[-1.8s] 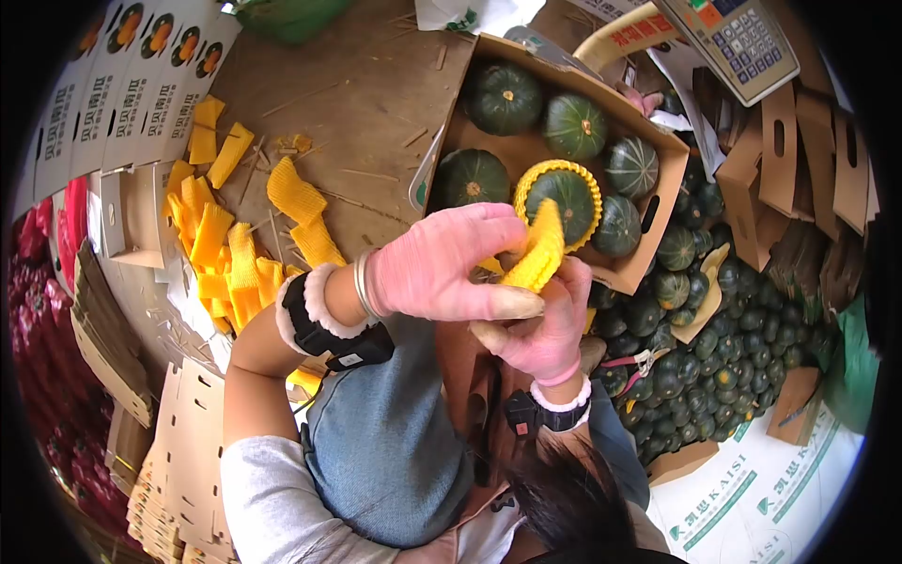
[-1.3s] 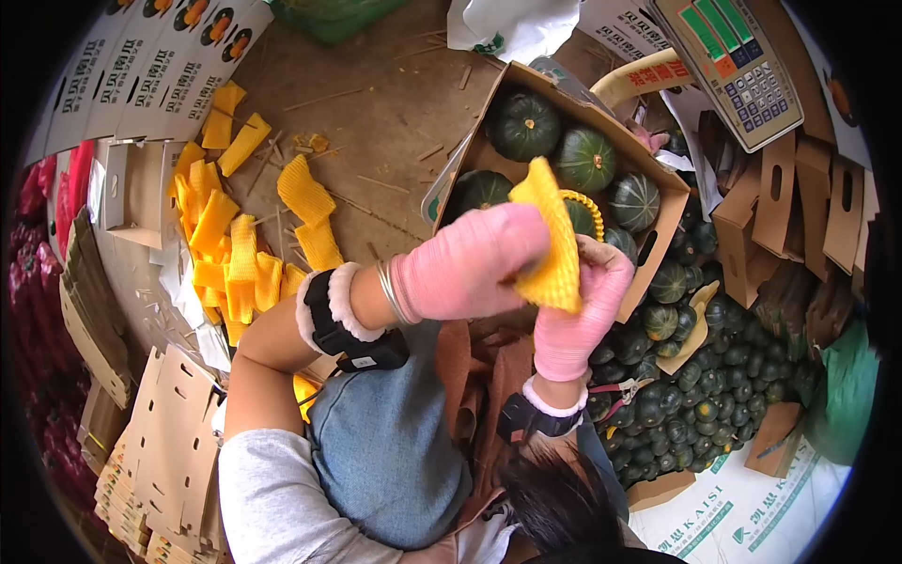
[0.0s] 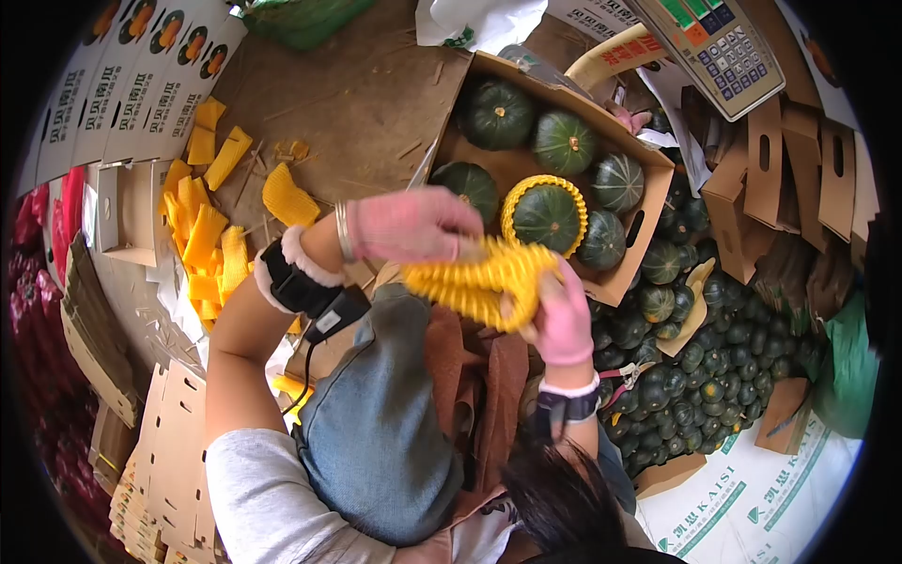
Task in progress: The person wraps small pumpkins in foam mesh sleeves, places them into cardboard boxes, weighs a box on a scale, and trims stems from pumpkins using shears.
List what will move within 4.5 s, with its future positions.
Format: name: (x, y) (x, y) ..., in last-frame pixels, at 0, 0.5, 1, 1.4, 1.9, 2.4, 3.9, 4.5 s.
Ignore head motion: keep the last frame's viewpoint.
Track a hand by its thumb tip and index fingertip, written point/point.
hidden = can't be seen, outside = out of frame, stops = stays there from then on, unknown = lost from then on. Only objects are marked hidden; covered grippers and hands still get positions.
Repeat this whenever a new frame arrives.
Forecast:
dark green pumpkin: (462, 193) (473, 225) (563, 232) (557, 223) (563, 229) (475, 210) (485, 195) (485, 195)
yellow foam mesh sleeve: (482, 281) (484, 228) (569, 225) (561, 220) (570, 228) (483, 211) (487, 194) (487, 194)
yellow foam mesh sleeve: (481, 274) (481, 274) (481, 274) (481, 274) (481, 274) hidden (592, 300) (589, 291)
left hand: (481, 260)/(469, 251) (496, 183)/(498, 168) (558, 187)/(557, 177) (546, 164)/(547, 171) (539, 202)/(553, 182) (423, 231)/(501, 157) (547, 402)/(550, 330) (540, 294)/(559, 262)
right hand: (549, 267)/(520, 259) (501, 223)/(502, 200) (609, 224)/(603, 217) (600, 207)/(591, 210) (566, 232)/(600, 210) (524, 222)/(514, 207) (561, 356)/(589, 347) (598, 314)/(630, 311)

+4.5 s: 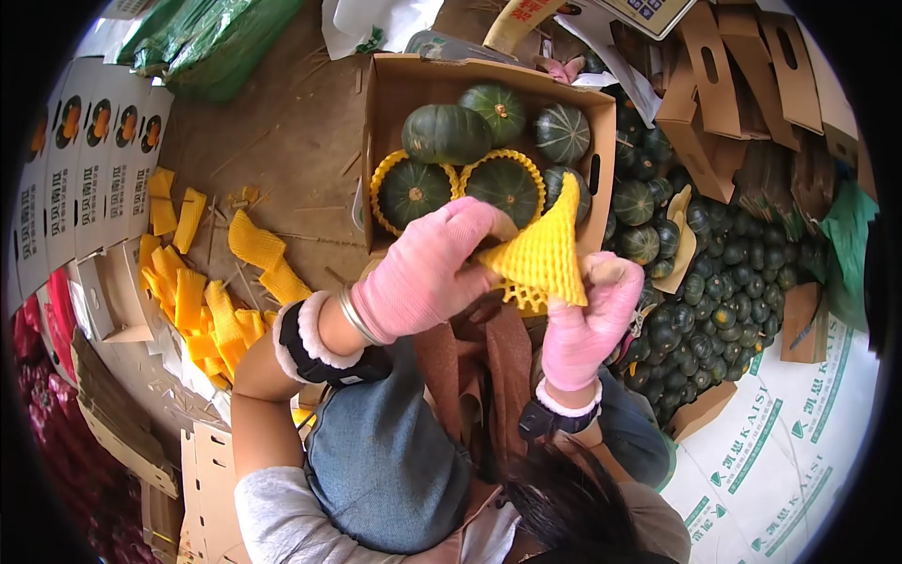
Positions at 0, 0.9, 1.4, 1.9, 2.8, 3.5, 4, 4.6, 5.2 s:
dark green ribbed pumpkin: (447, 135) (447, 135) (440, 97) (494, 127) (513, 211) (519, 209) (511, 203) (517, 206) (423, 112)
yellow foam mesh sleeve: (543, 257) (486, 326) (454, 162) (448, 192) (510, 202) (515, 196) (510, 201) (518, 203) (427, 109)
left hand: (494, 272)/(502, 236) (470, 343)/(477, 332) (448, 102)/(428, 68) (445, 112)/(461, 106) (495, 151)/(473, 170) (493, 227)/(523, 192) (480, 235)/(497, 158) (480, 245)/(521, 166) (387, 126)/(430, 90)
right hand: (558, 277)/(593, 266) (507, 305)/(512, 294) (491, 147)/(473, 146) (476, 189)/(481, 172) (550, 178)/(551, 179) (539, 242)/(548, 206) (547, 231)/(551, 178) (524, 240)/(560, 188) (434, 134)/(463, 104)

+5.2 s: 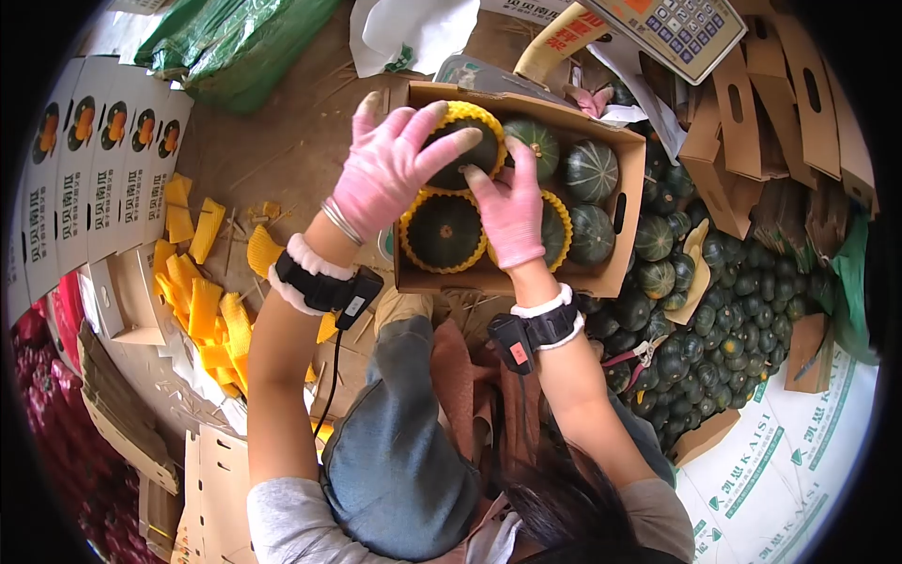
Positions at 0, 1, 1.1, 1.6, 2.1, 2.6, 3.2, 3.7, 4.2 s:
lighter green pumpkin: (530, 149) (524, 231) (506, 255) (506, 268) (506, 268) (506, 268) (506, 268) (506, 268) (549, 250)
yellow foam mesh sleeve: (264, 251) (272, 251) (276, 253) (431, 339) (469, 360) (471, 377) (490, 351) (544, 266) (544, 245)
left hand: (421, 159)/(469, 127) (309, 273)/(275, 261) (304, 278)/(275, 262) (423, 406)/(409, 370) (409, 358)/(435, 352) (470, 381)/(463, 365) (461, 341)/(461, 330) (521, 241)/(522, 227) (524, 195)/(519, 196)
right hand: (468, 170)/(498, 138) (505, 253)/(514, 183) (486, 281)/(491, 217) (404, 409)/(449, 317) (498, 350)/(497, 335) (474, 360)/(472, 345) (556, 337)/(534, 332) (579, 261)/(584, 251) (583, 215)/(581, 216)

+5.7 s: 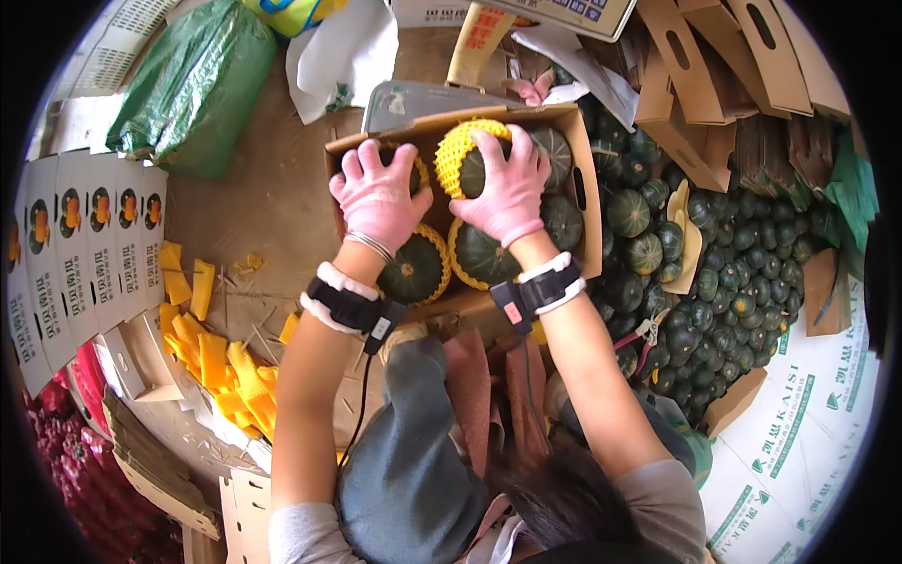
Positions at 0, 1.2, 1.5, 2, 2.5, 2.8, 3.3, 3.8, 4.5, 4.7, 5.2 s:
pale-striped green pumpkin: (547, 157) (485, 221) (442, 244) (440, 239) (440, 239) (440, 239) (440, 239) (440, 239) (440, 239) (440, 239) (501, 249)
yellow foam mesh sleeve: hidden (256, 368) (216, 357) (353, 288) (376, 272) (384, 292) (371, 271) (417, 331) (440, 302) (436, 266) (501, 264)
left hand: (423, 193)/(410, 149) (272, 380)/(261, 380) (229, 350)/(236, 356) (323, 334)/(343, 309) (384, 354)/(368, 299) (362, 314)/(361, 304) (340, 297)/(354, 282) (407, 341)/(398, 314) (411, 286)/(404, 285) (419, 223)/(413, 211) (481, 248)/(476, 229)
right hand: (459, 198)/(475, 132) (482, 250)/(470, 180) (401, 314)/(391, 264) (351, 346)/(362, 294) (376, 316)/(380, 270) (380, 317)/(385, 299) (422, 283)/(416, 257) (415, 314)/(403, 297) (491, 273)/(478, 272) (468, 251)/(458, 254) (537, 245)/(537, 229)

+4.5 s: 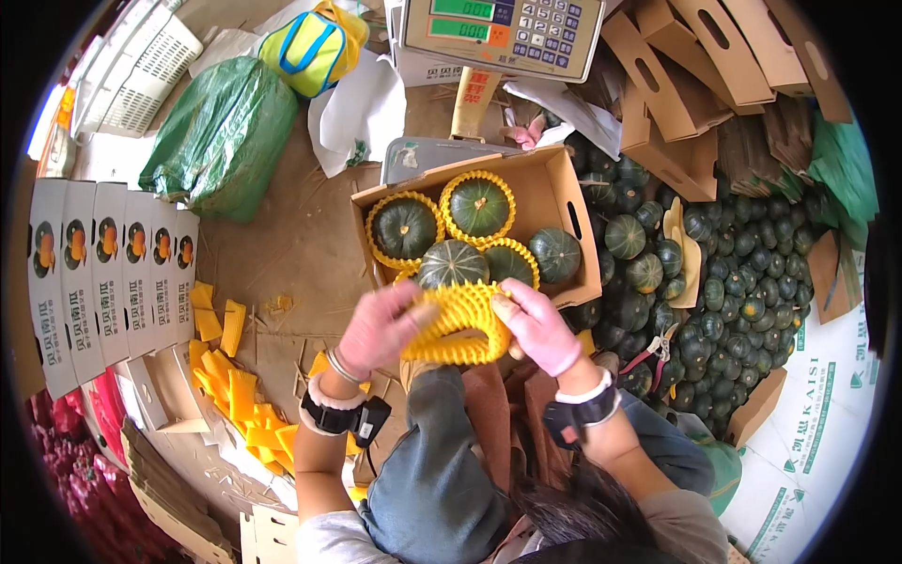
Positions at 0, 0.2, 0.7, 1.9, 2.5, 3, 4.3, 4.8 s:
pale-striped green pumpkin: (454, 271) (454, 271) (506, 276) (502, 277) (546, 194) (533, 195) stops
gray-green pumpkin: (554, 255) (554, 255) (554, 255) (554, 255) (554, 255) (554, 255) (560, 263) (454, 206)
yellow foam mesh sleeve: (457, 324) (452, 295) (507, 290) (500, 278) (538, 188) (532, 195) stops
yellow foam mesh sleeve: (582, 343) (582, 343) (582, 343) (582, 343) (582, 343) (582, 343) (578, 343) (583, 284)
left hand: (431, 311)/(424, 312) (435, 258)/(429, 249) (489, 277)/(484, 261) (488, 299)/(478, 243) (501, 232)/(491, 181) (356, 267)/(344, 235) (542, 286)/(583, 259) (531, 304)/(519, 252)
right hand: (498, 296)/(488, 298) (478, 280)/(470, 284) (538, 271)/(537, 258) (511, 275)/(526, 241) (530, 226)/(545, 164) (578, 226)/(603, 182) (559, 382)/(560, 371) (592, 333)/(600, 326)

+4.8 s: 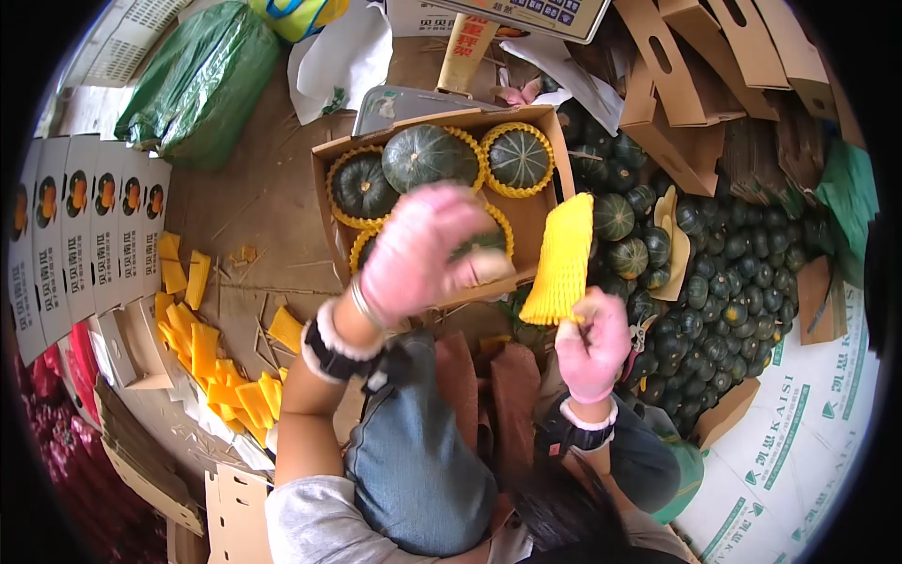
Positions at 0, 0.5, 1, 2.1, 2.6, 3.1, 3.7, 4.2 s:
gray-green pumpkin: (428, 161) (428, 161) (428, 161) (428, 161) (467, 250) (476, 253) (527, 256) (542, 232)
yellow foam mesh sleeve: (561, 261) (437, 244) (391, 236) (387, 224) (457, 241) (477, 248) (544, 251) (531, 229)
left hand: (498, 276)/(490, 217) (451, 302)/(444, 276) (388, 279)/(397, 256) (373, 226)/(378, 233) (434, 221)/(435, 212) (437, 207)/(433, 199) (500, 294)/(514, 240) (491, 279)/(499, 266)
right hand: (565, 317)/(574, 311) (481, 296)/(504, 249) (450, 256)/(457, 222) (441, 171)/(434, 175) (505, 230)/(504, 225) (522, 211)/(522, 213) (509, 287)/(566, 217) (530, 265)/(523, 205)

